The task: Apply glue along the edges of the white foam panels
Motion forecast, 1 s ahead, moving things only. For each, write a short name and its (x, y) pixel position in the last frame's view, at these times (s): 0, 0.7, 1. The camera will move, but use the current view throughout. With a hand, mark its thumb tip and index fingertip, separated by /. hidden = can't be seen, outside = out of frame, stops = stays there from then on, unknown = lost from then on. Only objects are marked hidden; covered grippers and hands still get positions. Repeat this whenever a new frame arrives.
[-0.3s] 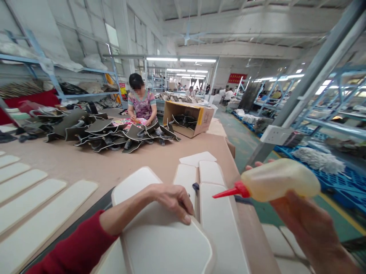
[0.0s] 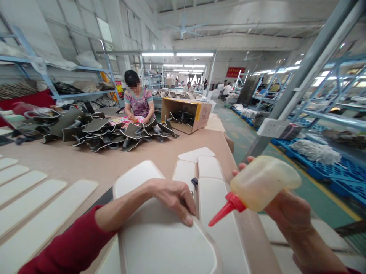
glue squeeze bottle with red nozzle: (260, 185) (258, 195) (256, 194)
white foam panel with rounded corners: (161, 231) (159, 239) (158, 240)
left hand: (197, 233)/(197, 231) (197, 247)/(200, 243) (194, 251)/(199, 244)
right hand: (276, 184)/(255, 161) (274, 192)/(247, 166) (272, 192)/(246, 165)

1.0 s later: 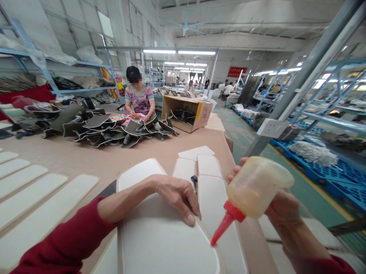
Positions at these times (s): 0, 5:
white foam panel with rounded corners: (161, 230) (168, 195)
left hand: (196, 239)/(200, 235) (168, 160)/(162, 166)

